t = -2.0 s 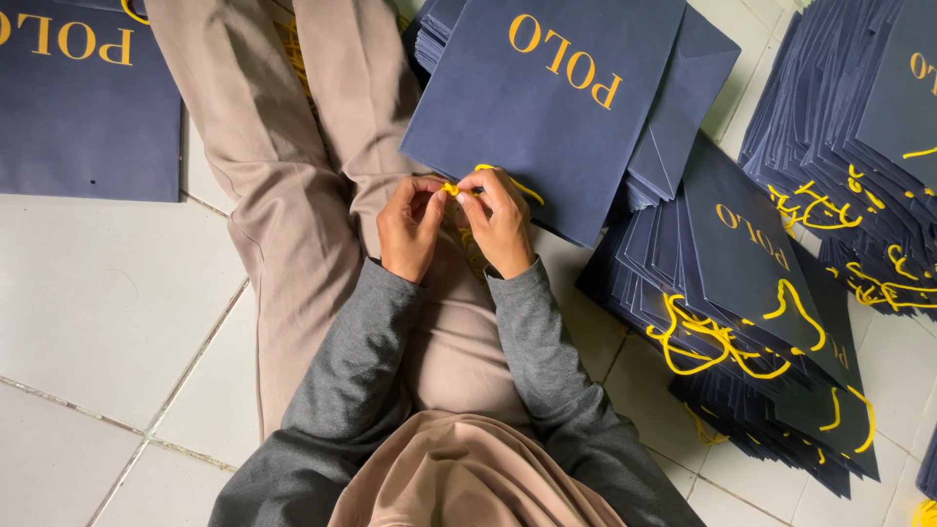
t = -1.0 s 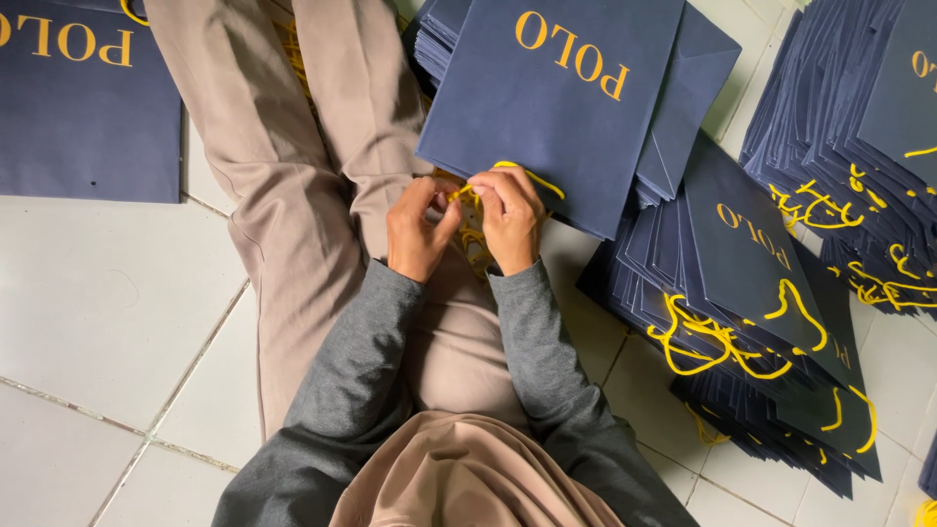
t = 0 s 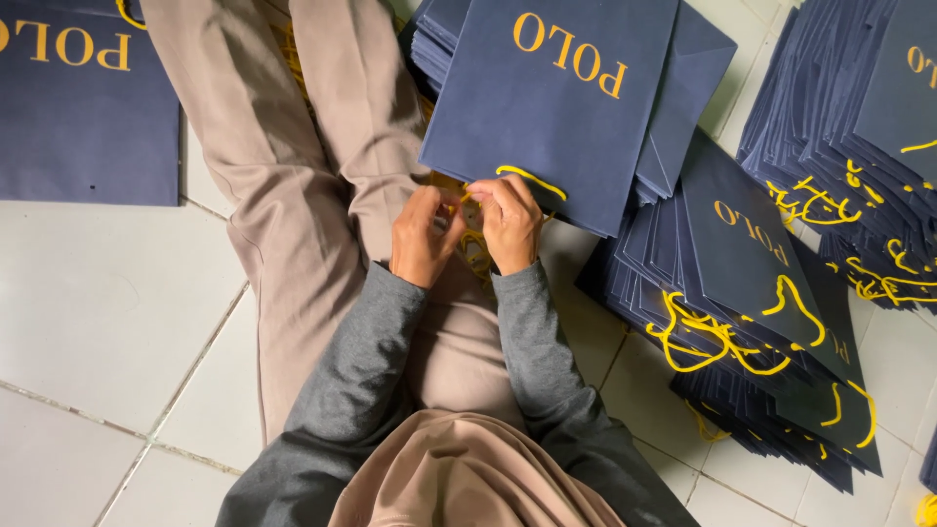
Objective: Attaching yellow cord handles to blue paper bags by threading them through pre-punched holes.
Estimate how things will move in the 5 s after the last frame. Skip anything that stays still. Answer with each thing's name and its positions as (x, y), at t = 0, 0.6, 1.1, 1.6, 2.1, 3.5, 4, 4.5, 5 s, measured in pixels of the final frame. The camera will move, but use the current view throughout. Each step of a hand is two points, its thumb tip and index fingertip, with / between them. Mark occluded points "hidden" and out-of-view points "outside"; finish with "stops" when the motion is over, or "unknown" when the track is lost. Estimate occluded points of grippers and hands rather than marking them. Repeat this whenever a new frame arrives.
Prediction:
blue POLO paper bag: (553, 97) (551, 96) (553, 96) (546, 95) (555, 99) (550, 98) (550, 116) (650, 169) (803, 250)
yellow cord handle: (512, 174) (510, 176) (510, 176) (500, 182) (527, 167) (533, 139) (541, 164) (636, 219) (790, 297)
left hand: (458, 207)/(459, 206) (465, 206)/(458, 197) (465, 214)/(463, 200) (478, 215)/(471, 173) (476, 220)/(474, 173) (492, 222)/(497, 209) (406, 161)/(460, 173) (567, 243)/(554, 205) (755, 293)/(745, 231)
right hand: (475, 185)/(467, 190) (469, 195)/(461, 196) (487, 197)/(480, 192) (504, 187)/(504, 185) (540, 195)/(555, 162) (604, 229)/(633, 214) (612, 267)/(641, 237) (758, 334)/(800, 297) (908, 425)/outside

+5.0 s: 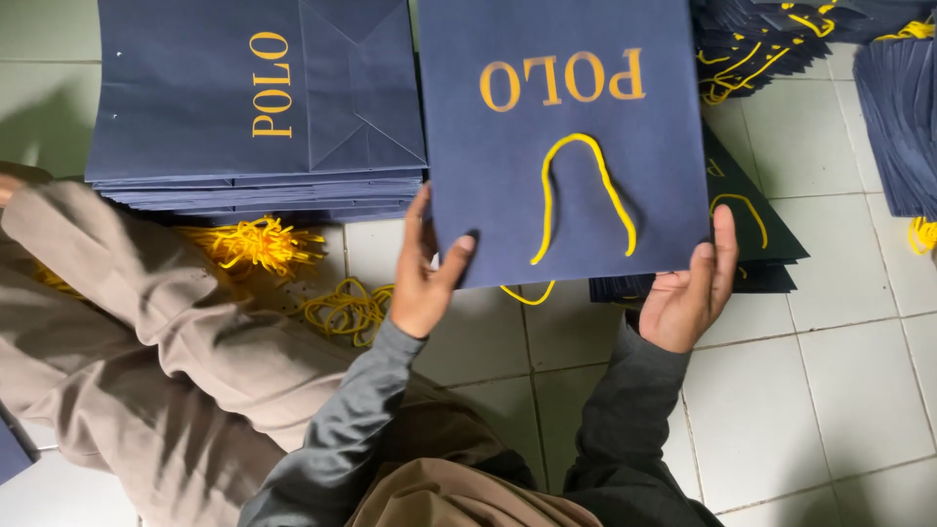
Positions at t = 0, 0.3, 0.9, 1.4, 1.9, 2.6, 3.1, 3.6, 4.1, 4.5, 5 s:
blue POLO paper bag: (564, 124) (554, 162) (552, 137) stops
blue POLO paper bag: (261, 85) (261, 85) (261, 85) (261, 85) (216, 72) (217, 198) (254, 177) (228, 208) stops
yellow cord handle: hidden hidden hidden hidden hidden hidden hidden (320, 324) (232, 367) (200, 389) (228, 386)
left hand: (467, 237)/(424, 183) (498, 235)/(476, 203) (461, 212)/(438, 178) (201, 192)/(177, 167) (72, 169)/(52, 159) (173, 279)/(175, 275) (245, 274)/(255, 254) (279, 320)/(272, 292) (140, 413)/(168, 408) (39, 458)/(38, 452) (238, 404)/(224, 394)
right hand: (709, 251)/(731, 213) (698, 241)/(697, 220) (661, 248)/(701, 228) (326, 250)/(305, 242) (250, 178)/(230, 141) (345, 203)/(345, 173) (435, 220)/(408, 210) (351, 302)/(343, 299) (324, 337)/(324, 327) (357, 327)/(356, 320) (258, 384)/(264, 363)

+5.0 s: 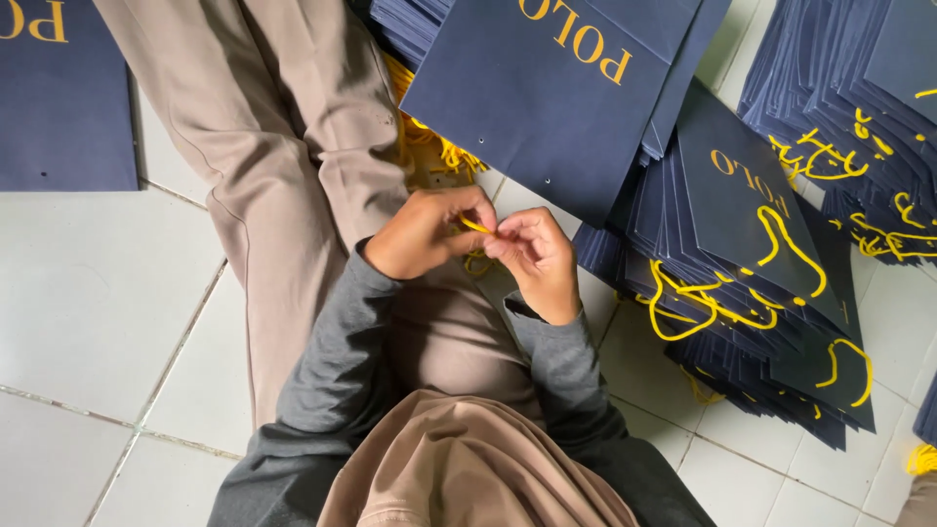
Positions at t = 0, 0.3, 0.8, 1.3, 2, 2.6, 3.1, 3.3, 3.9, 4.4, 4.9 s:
yellow cord handle: (477, 227) (508, 206) (531, 162) (525, 155) (508, 178) (495, 208) (503, 211) (503, 211) (501, 172) (486, 157) (500, 183)
left hand: (493, 247)/(488, 231) (464, 174)/(466, 162) (465, 168)/(465, 154) (482, 151)/(475, 134) (476, 183)/(471, 161) (488, 186)/(480, 164) (472, 182)/(483, 171) (476, 175)/(480, 175) (464, 168)/(467, 169) (411, 233)/(414, 226) (492, 173)/(499, 191)
right hand: (490, 241)/(503, 227) (526, 211)/(519, 194) (526, 151)/(519, 133) (516, 140)/(514, 124) (491, 169)/(483, 160) (492, 162)/(487, 160) (489, 165)/(492, 160) (486, 168)/(491, 160) (496, 193)/(521, 127) (504, 177)/(526, 123) (518, 224)/(524, 167)

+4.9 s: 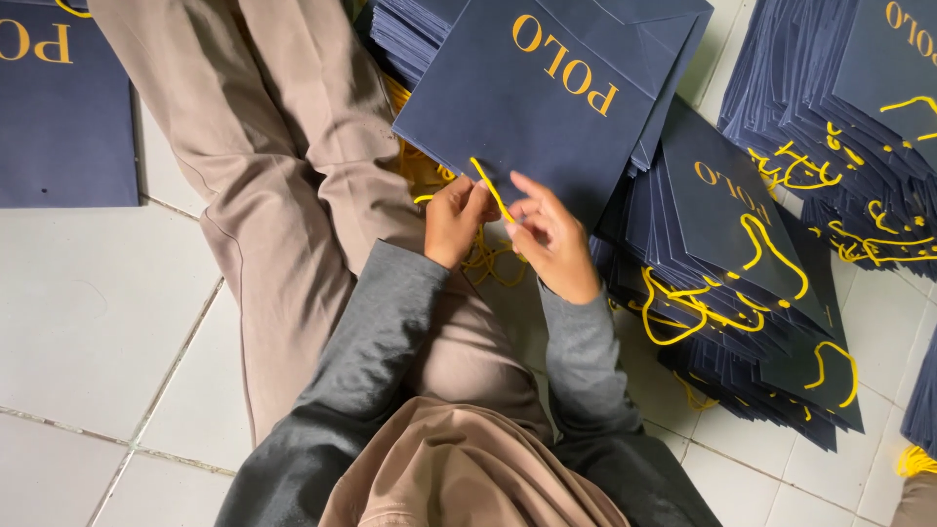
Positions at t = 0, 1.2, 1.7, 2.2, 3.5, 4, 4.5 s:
blue POLO paper bag: (539, 102) (512, 104) (514, 101) (514, 101) (502, 103) stops
yellow cord handle: (492, 190) (492, 192) (496, 192) (498, 193) (491, 155) (487, 152) (482, 151)
left hand: (484, 183)/(491, 199) (501, 214)/(491, 161) (502, 214)/(493, 163) (502, 215)/(494, 164) (488, 188)/(481, 179) (485, 184)/(480, 170) (485, 190)/(477, 163)
right hand: (510, 231)/(516, 175) (524, 195)/(527, 177) (521, 200)/(521, 158) (516, 191)/(511, 149) (518, 176)/(515, 178) (513, 173)/(510, 176) (511, 172)/(507, 174)

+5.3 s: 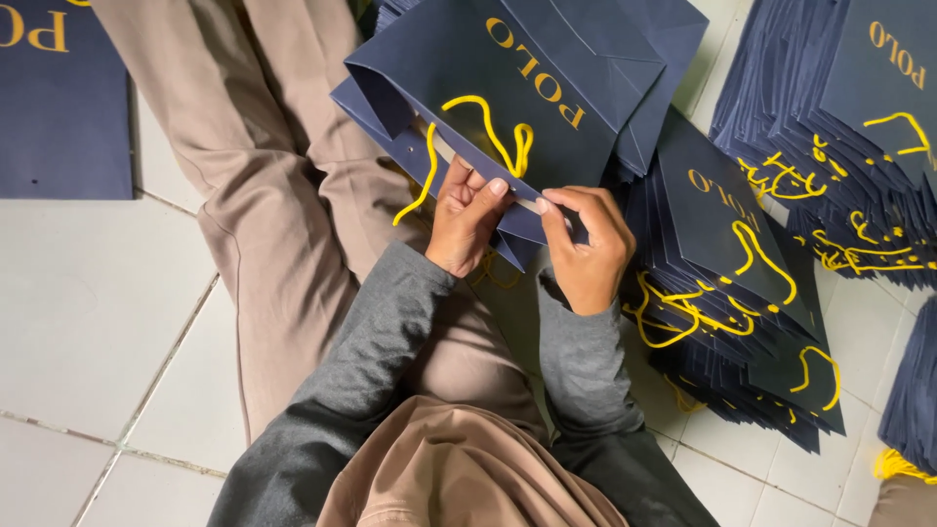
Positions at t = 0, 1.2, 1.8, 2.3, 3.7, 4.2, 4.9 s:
blue POLO paper bag: (507, 102) (511, 100) (511, 101) (513, 98) (514, 95) (514, 95) (526, 97)
yellow cord handle: (498, 141) (498, 136) (497, 135) (498, 129) (499, 126) (497, 128) (518, 130)
left hand: (499, 183)/(490, 159) (506, 184)/(482, 134) (501, 185)/(486, 145) (506, 178)/(487, 135) (502, 174)/(475, 125) (504, 174)/(482, 126) (521, 180)/(493, 133)
right hand: (542, 197)/(545, 193) (528, 187)/(528, 172) (531, 185)/(530, 172) (537, 180)/(537, 170) (532, 175)/(534, 166) (531, 175)/(535, 167) (539, 184)/(546, 177)

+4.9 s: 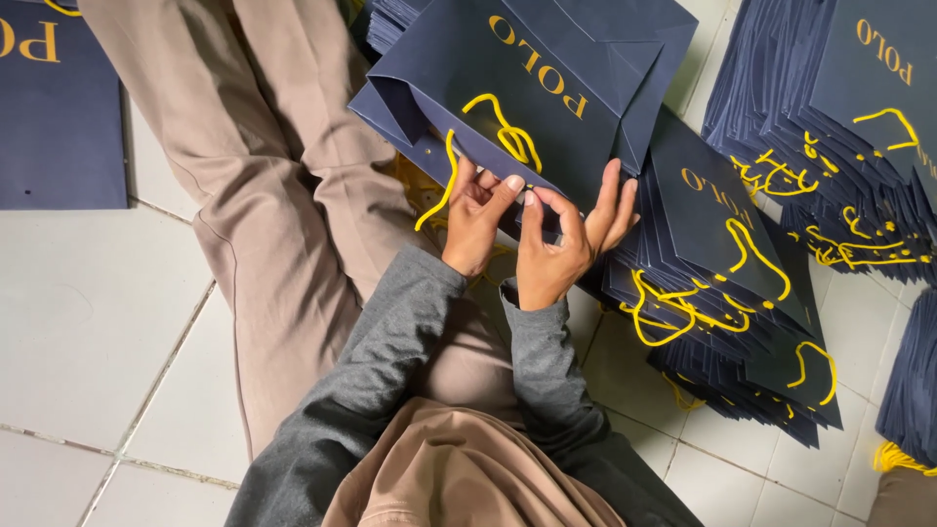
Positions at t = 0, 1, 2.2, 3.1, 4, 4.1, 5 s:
yellow cord handle: (507, 133) (514, 142) (519, 145) (524, 157) (513, 192) (514, 185) (473, 198)
left hand: (514, 182)/(484, 136) (525, 190)/(503, 152) (524, 198)/(499, 149) (521, 194)/(489, 145) (514, 182)/(479, 135) (512, 178)/(489, 142) (472, 237)/(469, 226)
right hand: (529, 187)/(537, 180) (539, 196)/(543, 200) (541, 205)/(545, 211) (522, 217)/(528, 225) (457, 320)/(458, 325) (467, 302)/(468, 303) (484, 243)/(488, 242)

